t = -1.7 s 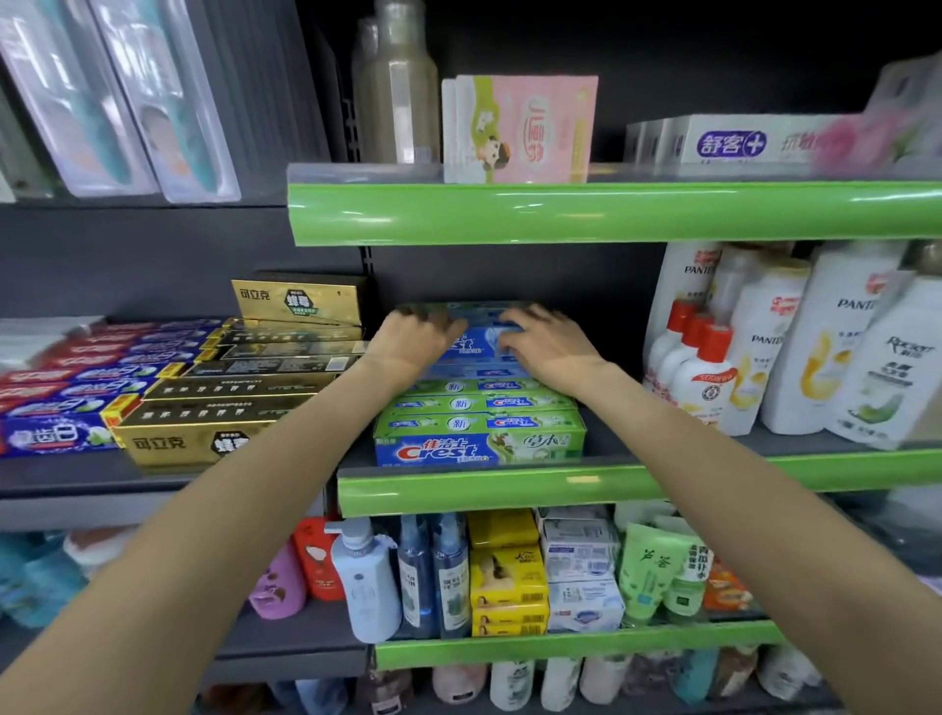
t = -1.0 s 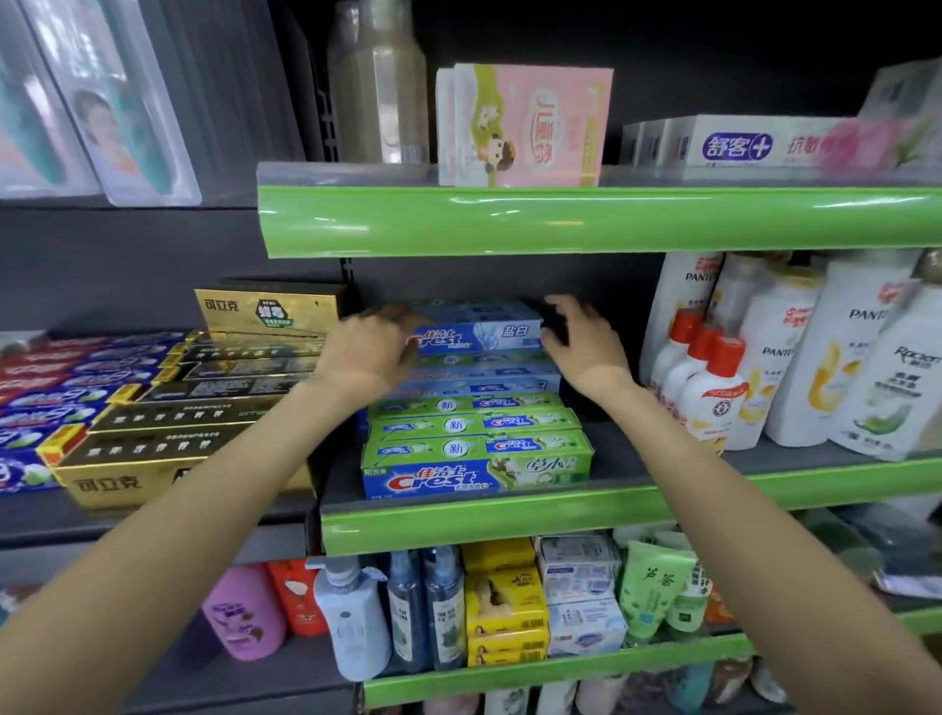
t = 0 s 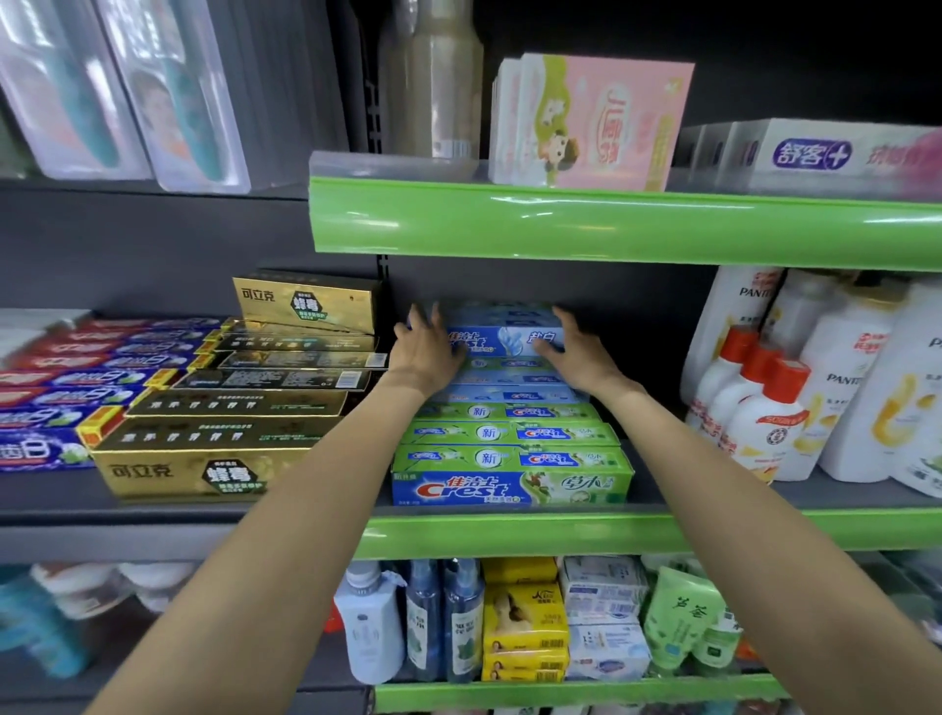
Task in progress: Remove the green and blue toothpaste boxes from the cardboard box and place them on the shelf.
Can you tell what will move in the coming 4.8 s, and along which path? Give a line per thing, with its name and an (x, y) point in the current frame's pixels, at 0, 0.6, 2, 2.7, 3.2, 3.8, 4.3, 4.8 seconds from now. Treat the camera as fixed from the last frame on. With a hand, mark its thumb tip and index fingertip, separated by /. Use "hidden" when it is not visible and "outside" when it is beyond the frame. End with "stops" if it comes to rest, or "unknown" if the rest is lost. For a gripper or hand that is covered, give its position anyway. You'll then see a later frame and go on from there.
green Crest toothpaste box: (511, 479) (511, 479) (511, 479) (511, 479) (511, 479) (511, 479) (534, 482) (512, 472)
gold toothpaste box: (206, 463) (206, 463) (206, 463) (178, 473) stops
left hand: (463, 342)/(429, 296) (470, 345)/(444, 305) (477, 351)/(441, 301) (497, 396)/(477, 354) (507, 393)/(479, 363) (470, 387)/(450, 357) (510, 495)/(470, 386) (475, 484)/(439, 392)
right hand: (532, 340)/(557, 307) (534, 351)/(558, 306) (497, 353)/(524, 296) (567, 385)/(585, 348) (529, 393)/(541, 367) (526, 387)/(540, 356) (579, 476)/(590, 383) (561, 447)/(573, 385)

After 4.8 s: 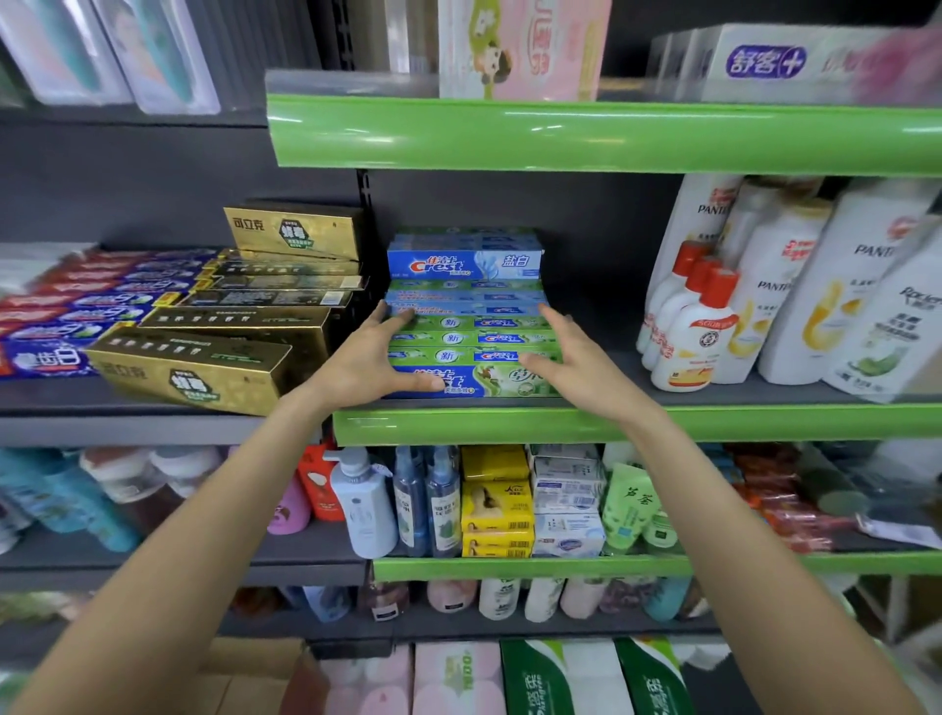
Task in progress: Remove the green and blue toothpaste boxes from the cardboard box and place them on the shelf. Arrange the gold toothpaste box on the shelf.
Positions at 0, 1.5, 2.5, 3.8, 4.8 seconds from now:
gold toothpaste box: (188, 373) (188, 373) (249, 365) (265, 367) (255, 370)
left hand: (441, 384)/(414, 309) (434, 288)/(406, 281) (224, 374)/(231, 302) (200, 374)/(238, 302) (249, 262)/(230, 210)
right hand: (516, 352)/(533, 300) (501, 293)/(509, 271) (244, 322)/(300, 290) (287, 293)/(313, 273) (313, 261)/(341, 218)

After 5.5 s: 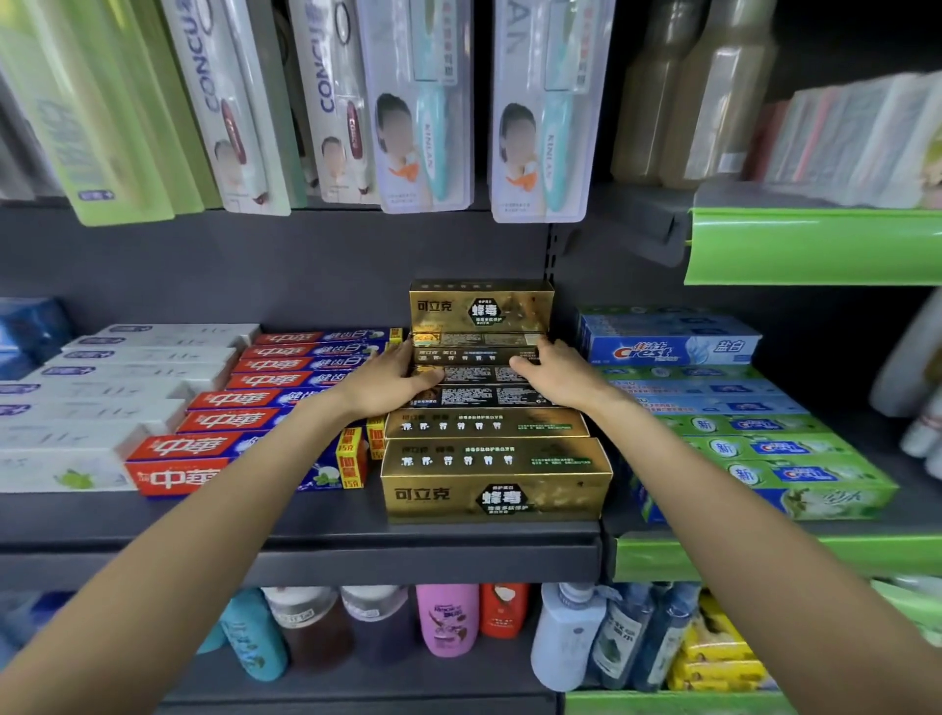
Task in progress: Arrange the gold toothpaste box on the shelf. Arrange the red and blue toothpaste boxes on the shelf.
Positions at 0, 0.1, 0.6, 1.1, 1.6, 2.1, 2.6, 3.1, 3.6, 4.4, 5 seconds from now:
gold toothpaste box: (496, 484) (496, 484) (496, 484) (485, 480) (496, 482) (490, 480) (525, 479) stops
red and blue toothpaste boxes: (272, 401) (272, 401) (272, 401) (272, 401) (272, 401) (272, 401) (272, 401) (278, 401) (277, 400) (299, 397) (308, 396)
left hand: (443, 368)/(430, 341) (441, 367)/(429, 337) (432, 362)/(418, 335) (487, 498)/(443, 390) (484, 503)/(456, 397) (477, 520)/(452, 396) (176, 502)/(182, 432) (228, 474)/(250, 387) (187, 468)/(222, 377) (270, 465)/(282, 374) (266, 463)/(281, 372)
right hand: (508, 354)/(531, 335) (505, 354)/(530, 331) (556, 387)/(569, 344) (517, 421)/(546, 380) (528, 499)/(565, 394) (538, 491)/(560, 403) (334, 537)/(319, 500) (279, 413)/(320, 380) (285, 411)/(326, 377) (303, 354)/(333, 330) (311, 353)/(355, 330)

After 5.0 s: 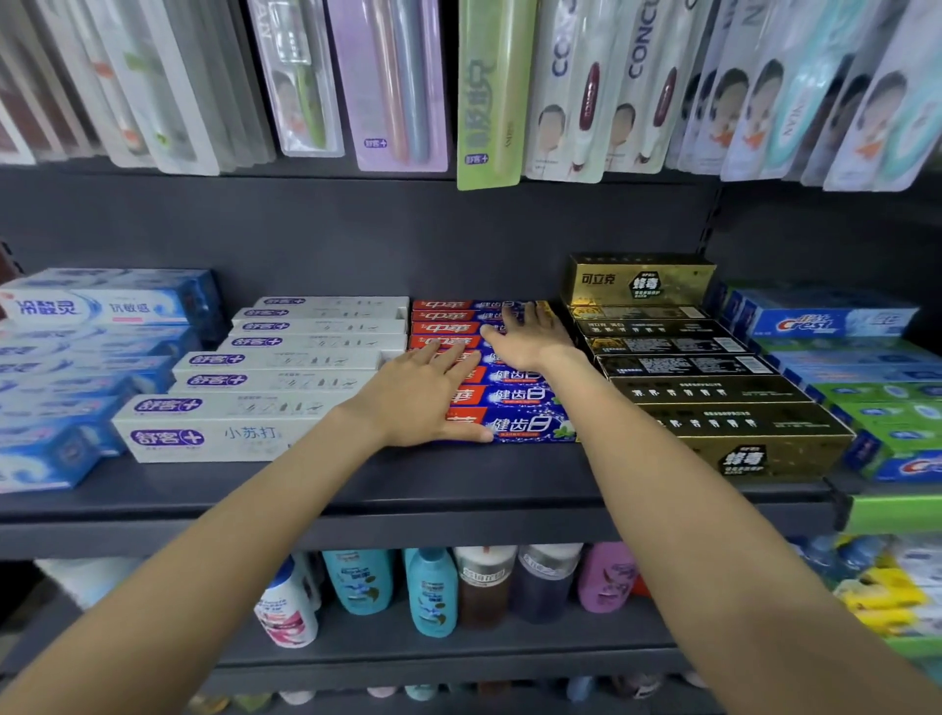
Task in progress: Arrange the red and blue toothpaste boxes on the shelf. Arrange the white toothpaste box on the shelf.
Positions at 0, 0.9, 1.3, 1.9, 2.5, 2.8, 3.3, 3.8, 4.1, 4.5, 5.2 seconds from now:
gold toothpaste box: (743, 447) (743, 447) (743, 447) (743, 447) (745, 456) (742, 452) (729, 453) (707, 432) (698, 428) (696, 424) (730, 432)
white toothpaste boxes: (280, 374) (280, 374) (280, 374) (280, 374) (280, 374) (280, 374) (280, 374) (280, 374) (280, 374) (280, 374) (303, 376)
left hand: (494, 430)/(479, 343) (494, 431)/(481, 344) (492, 432)/(480, 345) (493, 433)/(482, 347) (493, 431)/(503, 358) (506, 435)/(502, 361) (545, 446)/(534, 364) (540, 427)/(557, 367) (538, 428)/(555, 370) (535, 428)/(553, 370) (225, 454)/(240, 360)
right hand: (483, 326)/(510, 303) (502, 371)/(547, 339) (488, 337)/(529, 326) (490, 343)/(531, 326) (535, 431)/(569, 382) (537, 427)/(570, 376) (708, 476)/(696, 390) (661, 452)/(658, 398) (658, 454)/(654, 403) (657, 454)/(648, 405) (346, 391)/(355, 343)

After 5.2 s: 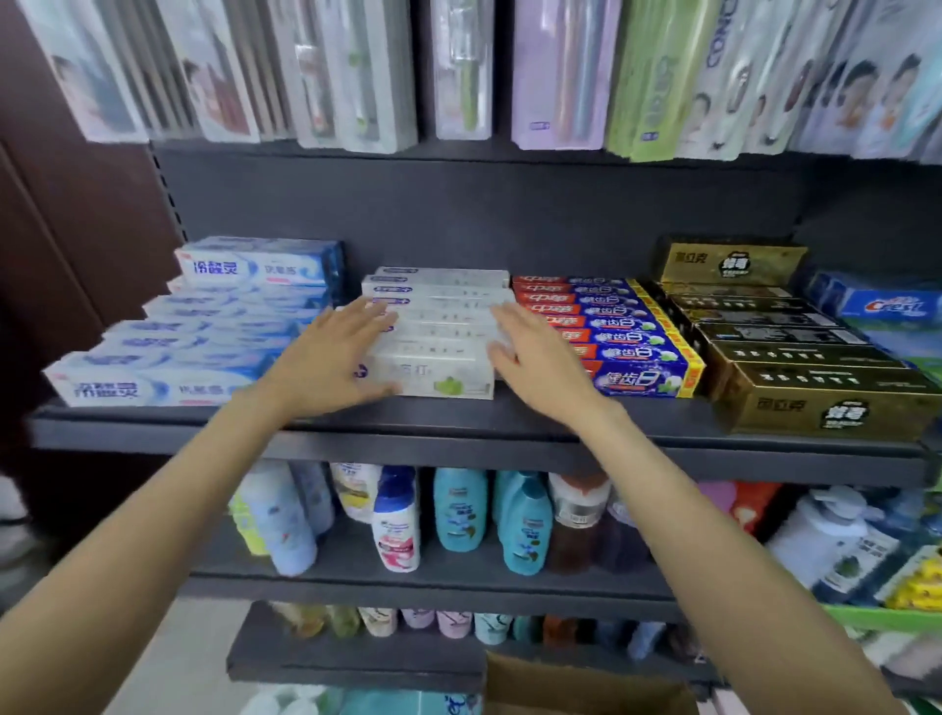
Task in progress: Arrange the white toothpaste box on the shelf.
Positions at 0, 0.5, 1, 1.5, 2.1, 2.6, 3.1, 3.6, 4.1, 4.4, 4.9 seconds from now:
left hand: (402, 382)/(396, 312) (414, 386)/(422, 309) (412, 378)/(423, 309) (410, 376)/(422, 312) (391, 299)/(388, 272) (391, 348)/(378, 308) (399, 368)/(375, 306) (403, 369)/(376, 306) (393, 272)/(377, 259) (420, 283)/(393, 258) (423, 283)/(401, 270)
right hand: (491, 339)/(493, 301) (460, 285)/(474, 274) (449, 282)/(457, 266) (464, 312)/(485, 287) (537, 319)/(540, 284) (501, 340)/(505, 318) (451, 368)/(495, 315) (461, 367)/(499, 313) (472, 282)/(489, 254) (456, 281)/(483, 272) (453, 280)/(483, 274)

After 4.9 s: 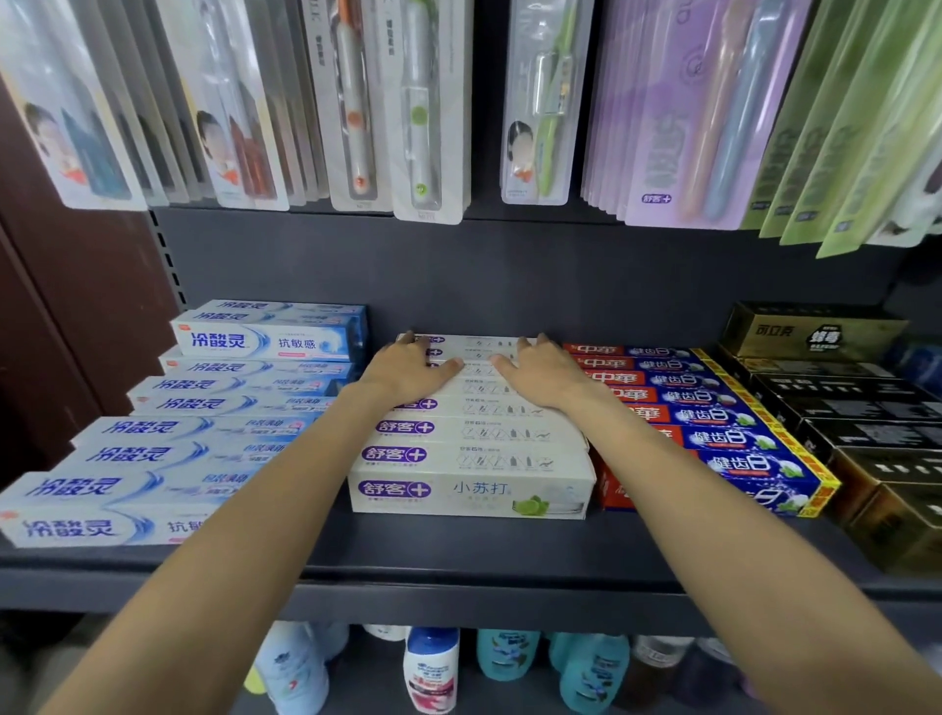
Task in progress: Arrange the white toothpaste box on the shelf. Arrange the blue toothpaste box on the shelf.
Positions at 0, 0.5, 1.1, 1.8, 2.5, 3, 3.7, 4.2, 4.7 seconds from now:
light blue and white toothpaste boxes: (199, 431) (199, 431) (199, 431) (199, 431) (201, 425) (196, 425) (262, 417) stops
left hand: (463, 357)/(432, 337) (458, 350)/(438, 324) (431, 481)/(406, 396) (196, 506)/(206, 442) (144, 523)/(163, 408) (94, 446)/(121, 378) (219, 371)/(190, 297) (240, 362)/(202, 291) (234, 364)/(191, 288)
right hand: (497, 353)/(526, 341) (531, 341)/(530, 334) (521, 450)/(556, 409) (369, 482)/(367, 445) (194, 440)/(264, 400) (203, 434)/(260, 392) (279, 356)/(331, 286) (280, 365)/(318, 303) (272, 361)/(320, 301)

